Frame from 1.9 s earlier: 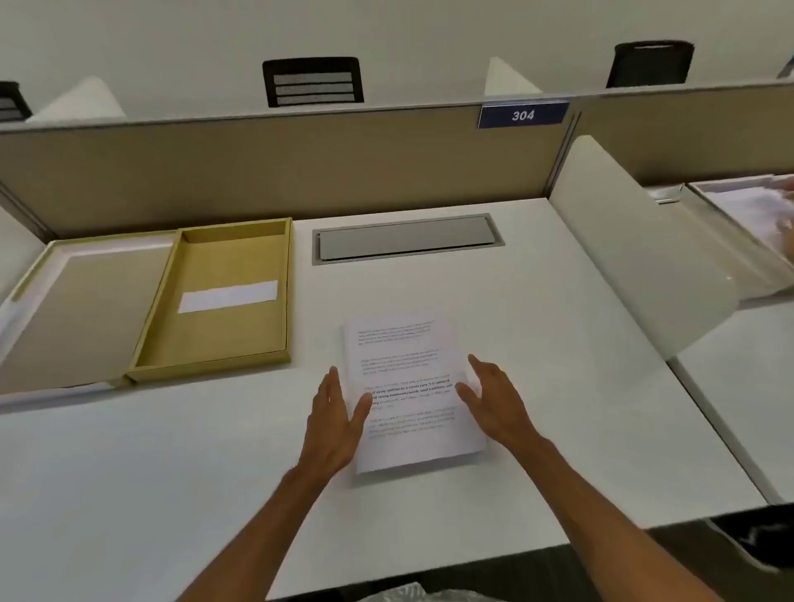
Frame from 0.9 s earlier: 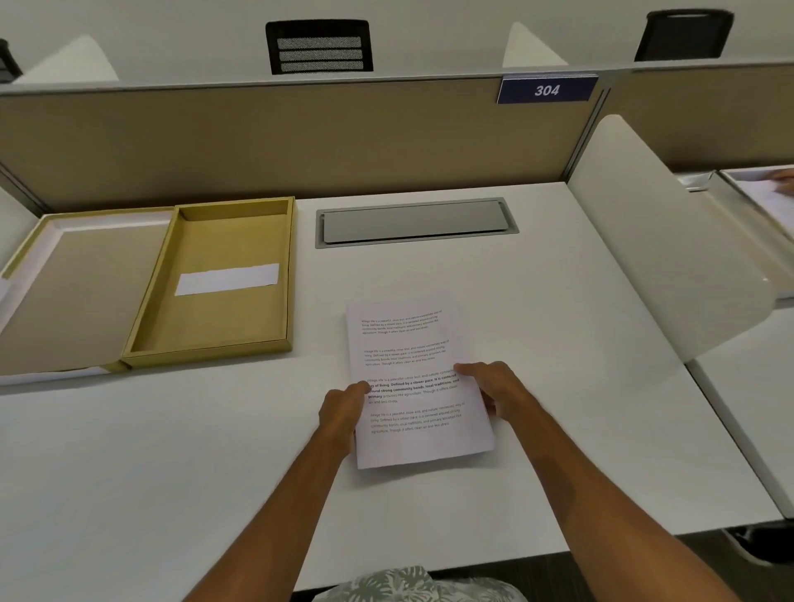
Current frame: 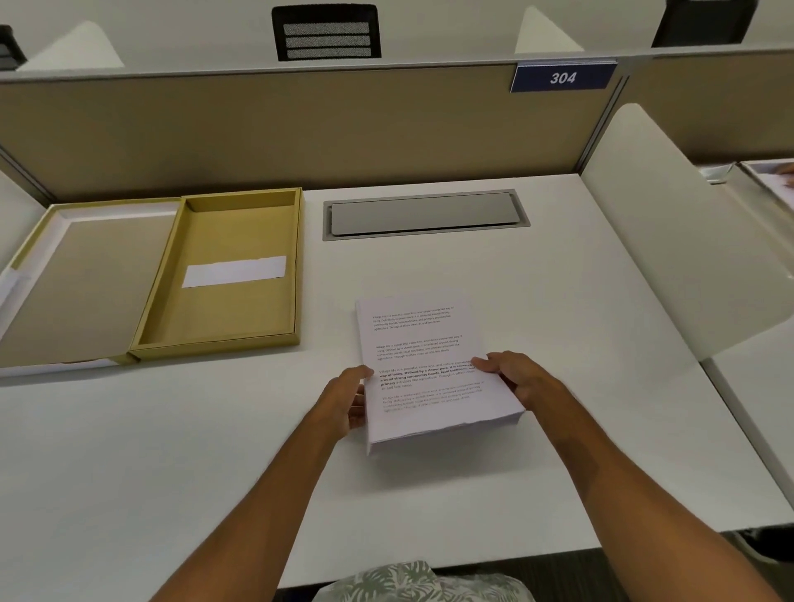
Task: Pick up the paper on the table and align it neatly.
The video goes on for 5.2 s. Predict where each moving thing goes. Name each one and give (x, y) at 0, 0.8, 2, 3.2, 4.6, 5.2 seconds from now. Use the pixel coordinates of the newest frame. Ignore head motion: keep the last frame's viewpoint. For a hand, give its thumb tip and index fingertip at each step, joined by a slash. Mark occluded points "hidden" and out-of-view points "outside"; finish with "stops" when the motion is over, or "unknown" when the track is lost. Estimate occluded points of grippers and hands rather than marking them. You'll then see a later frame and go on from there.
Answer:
stack of printed white paper: (433, 367) (411, 358) (408, 334) (405, 326) (407, 335) (404, 340)
left hand: (372, 375)/(375, 388) (380, 355)/(374, 345) (371, 362)/(349, 336) (320, 274)/(333, 291) (334, 356)/(338, 332) (330, 361)/(332, 335)
right hand: (472, 368)/(476, 368) (447, 359)/(452, 346) (457, 362)/(459, 330) (485, 266)/(477, 280) (469, 346)/(468, 322) (469, 350)/(465, 323)

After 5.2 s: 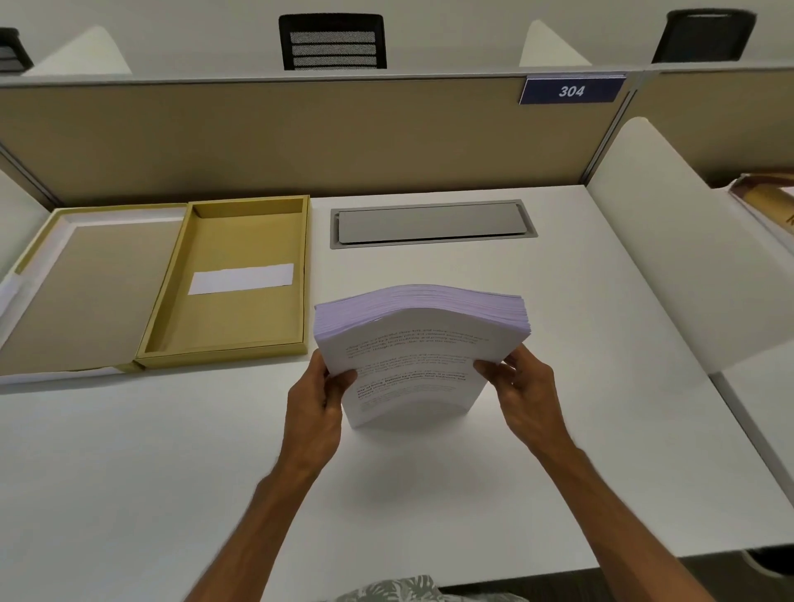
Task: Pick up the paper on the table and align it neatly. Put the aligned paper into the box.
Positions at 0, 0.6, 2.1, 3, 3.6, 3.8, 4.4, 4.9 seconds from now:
stack of printed white paper: (419, 354) (413, 354) (225, 266) (235, 271) (236, 271) (232, 268) (244, 275) (245, 275)
left hand: (344, 374)/(346, 347) (339, 376)/(347, 357) (173, 244)/(178, 248) (201, 249)/(198, 254) (215, 246)/(204, 256) (217, 310)/(186, 265) (215, 330)/(185, 276) (216, 328)/(186, 278)
right hand: (484, 364)/(480, 337) (478, 365)/(470, 342) (258, 238)/(264, 236) (262, 238)/(270, 249) (257, 239)/(274, 249) (247, 226)/(262, 211) (240, 220)/(261, 224) (237, 226)/(259, 217)

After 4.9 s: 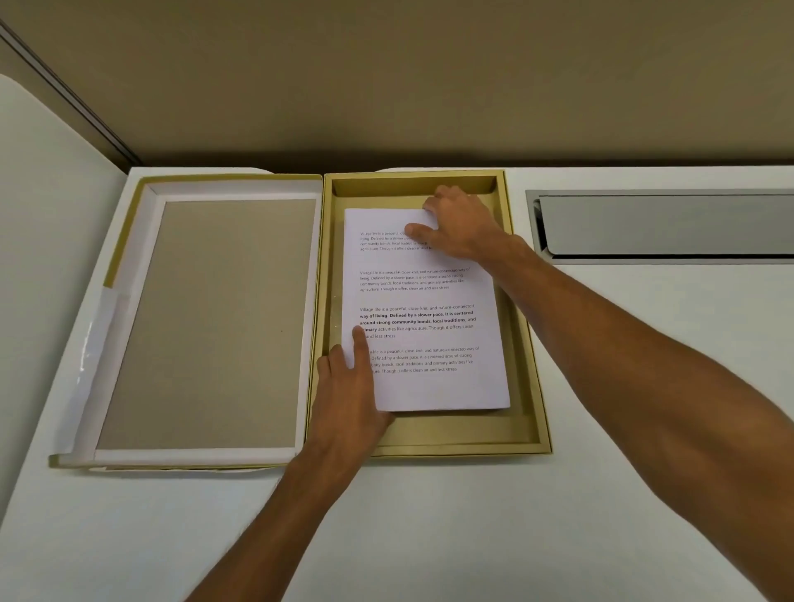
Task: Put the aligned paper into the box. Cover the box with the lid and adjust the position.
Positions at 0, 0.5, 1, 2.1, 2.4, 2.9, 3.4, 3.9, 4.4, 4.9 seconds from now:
yellow box lid with white label: (203, 317) (203, 317) (205, 315) (183, 272) (221, 240) (385, 248) (412, 288) (417, 292) stops
left hand: (402, 402)/(353, 321) (407, 413)/(348, 321) (290, 455)/(287, 442) (282, 474)/(223, 469) (292, 470)/(250, 459) (346, 473)/(304, 450) (375, 479)/(342, 432) (376, 476)/(348, 436) (387, 473)/(360, 436) (388, 440)/(353, 400)
right hand: (409, 226)/(428, 205) (433, 241)/(451, 204) (380, 486)/(394, 428) (363, 517)/(382, 448) (364, 519)/(382, 448) (376, 512)/(392, 449) (475, 475)/(505, 442) (529, 457)/(553, 453) (534, 448)/(549, 447) (520, 427)/(548, 392)

